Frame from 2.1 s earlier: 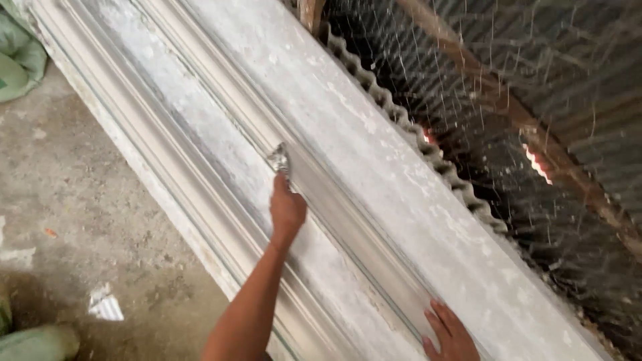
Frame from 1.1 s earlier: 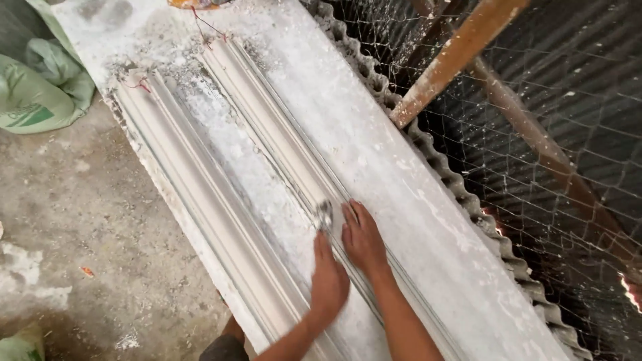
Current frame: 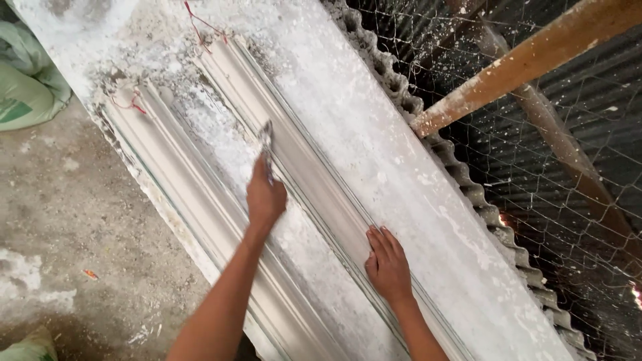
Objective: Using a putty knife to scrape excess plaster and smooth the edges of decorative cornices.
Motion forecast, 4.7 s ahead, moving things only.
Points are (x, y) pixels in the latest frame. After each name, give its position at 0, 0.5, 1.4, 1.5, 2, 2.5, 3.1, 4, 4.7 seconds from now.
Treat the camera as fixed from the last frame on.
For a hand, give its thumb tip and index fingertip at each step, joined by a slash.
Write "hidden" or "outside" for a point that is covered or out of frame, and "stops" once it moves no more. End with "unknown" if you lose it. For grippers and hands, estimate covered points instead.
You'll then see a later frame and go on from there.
plaster-stained putty knife: (267, 147) (250, 123) (216, 73) (213, 71) (194, 57) (230, 281) (180, 187) (177, 154) (143, 107)
left hand: (271, 187)/(265, 153) (261, 158)/(253, 130) (227, 110)/(222, 92) (218, 110)/(212, 82) (199, 80)/(196, 59) (224, 289)/(233, 287) (148, 191)/(172, 168) (166, 151)/(173, 150) (129, 97)/(136, 98)
right hand: (373, 253)/(368, 232) (372, 250)/(366, 229) (372, 250)/(367, 228) (372, 251)/(366, 229) (374, 250)/(367, 228) (314, 277)/(319, 255) (174, 203)/(185, 183) (168, 164)/(174, 148) (132, 114)/(137, 97)

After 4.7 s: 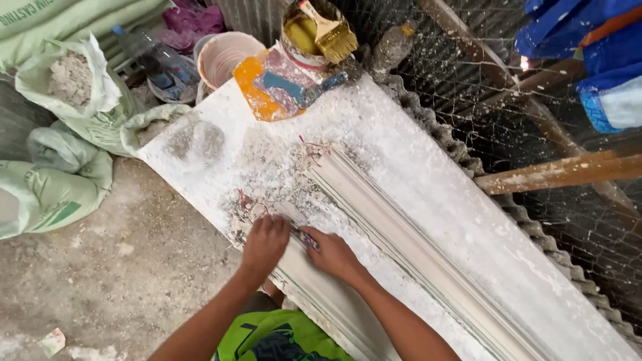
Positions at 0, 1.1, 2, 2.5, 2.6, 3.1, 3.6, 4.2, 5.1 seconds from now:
plaster-stained putty knife: (300, 236) (336, 303) (364, 283) (369, 287) (404, 321) outside outside outside outside
left hand: (281, 226)/(284, 225) (326, 313)/(330, 301) (357, 275)/(365, 279) (359, 278)/(371, 285) (395, 311)/(406, 317) outside outside outside outside
right hand: (305, 250)/(297, 230) outside (407, 356)/outside (410, 358)/outside (412, 359)/outside outside outside outside outside

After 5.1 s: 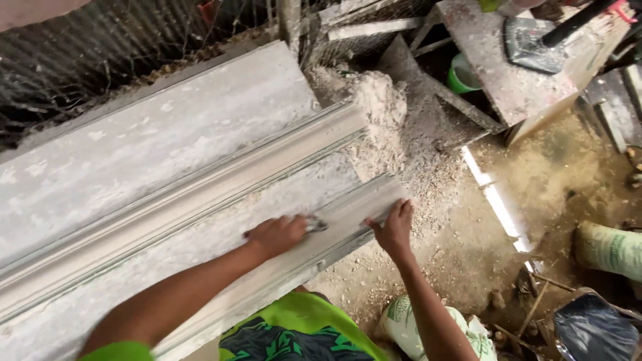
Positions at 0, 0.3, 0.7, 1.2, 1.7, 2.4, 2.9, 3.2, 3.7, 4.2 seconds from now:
plaster-stained putty knife: (304, 226) (367, 190) (389, 177) (231, 257) outside outside outside outside outside outside
left hand: (300, 232)/(302, 221) (362, 197)/(359, 187) (383, 179)/(381, 176) (238, 278)/(241, 267) outside outside outside outside outside outside
right hand: (363, 223)/(400, 200) (364, 224)/(402, 201) (368, 222)/(402, 199) (378, 212)/(397, 193) (137, 357)/(164, 350) outside outside outside outside outside

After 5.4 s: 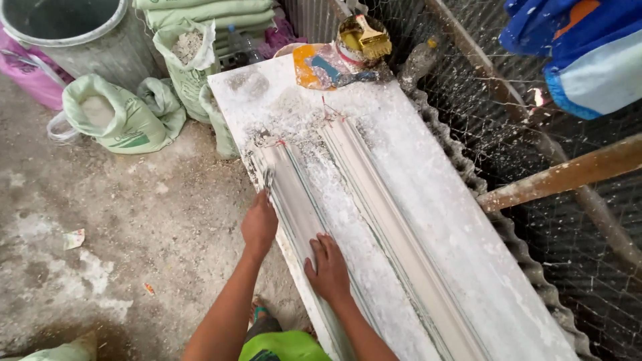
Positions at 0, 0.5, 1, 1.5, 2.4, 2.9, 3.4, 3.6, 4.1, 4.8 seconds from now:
plaster-stained putty knife: (268, 185) (255, 155) (247, 208) (276, 202) (328, 322) outside outside outside outside outside
left hand: (266, 207)/(265, 192) (249, 176)/(251, 159) (221, 219)/(232, 209) (251, 195)/(261, 200) (304, 311)/(311, 322) outside outside outside outside outside
right hand: (308, 258)/(312, 241) (305, 257)/(310, 241) (301, 251)/(312, 235) outside outside outside outside outside outside outside

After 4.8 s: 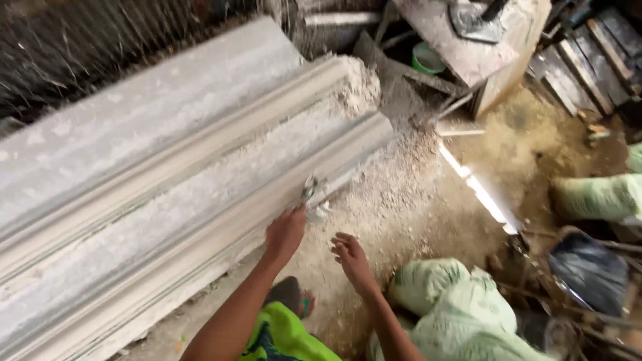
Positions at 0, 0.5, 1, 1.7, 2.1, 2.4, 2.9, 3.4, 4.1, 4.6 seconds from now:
plaster-stained putty knife: (307, 194) (395, 131) (366, 149) (331, 311) outside outside outside outside outside outside
left hand: (302, 218)/(305, 208) (394, 148)/(396, 144) (362, 175)/(363, 153) (351, 303)/(347, 309) outside outside outside outside outside outside
right hand: (337, 243)/(337, 234) (385, 183)/(383, 180) (410, 154)/(401, 156) (355, 202)/(350, 206) (265, 305)/(274, 307) outside outside outside outside outside

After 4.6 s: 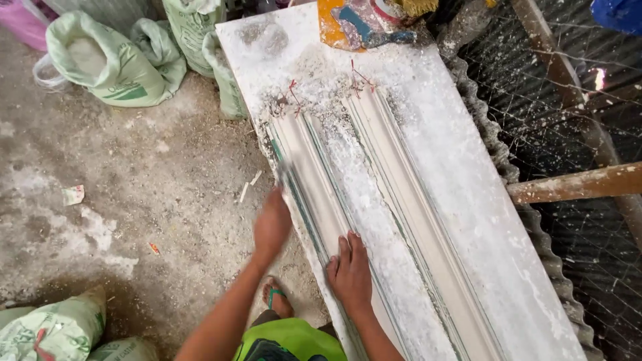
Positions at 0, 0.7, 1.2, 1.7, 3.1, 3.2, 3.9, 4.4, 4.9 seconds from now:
plaster-stained putty knife: (282, 178) (273, 308) (302, 252) (300, 220) outside outside outside outside outside
left hand: (278, 202)/(280, 197) (262, 333)/(261, 314) (277, 256)/(292, 247) (273, 209)/(284, 217) outside outside outside outside outside
right hand: (335, 256)/(341, 239) (337, 265)/(344, 244) outside (331, 360)/(327, 351) outside outside outside outside outside

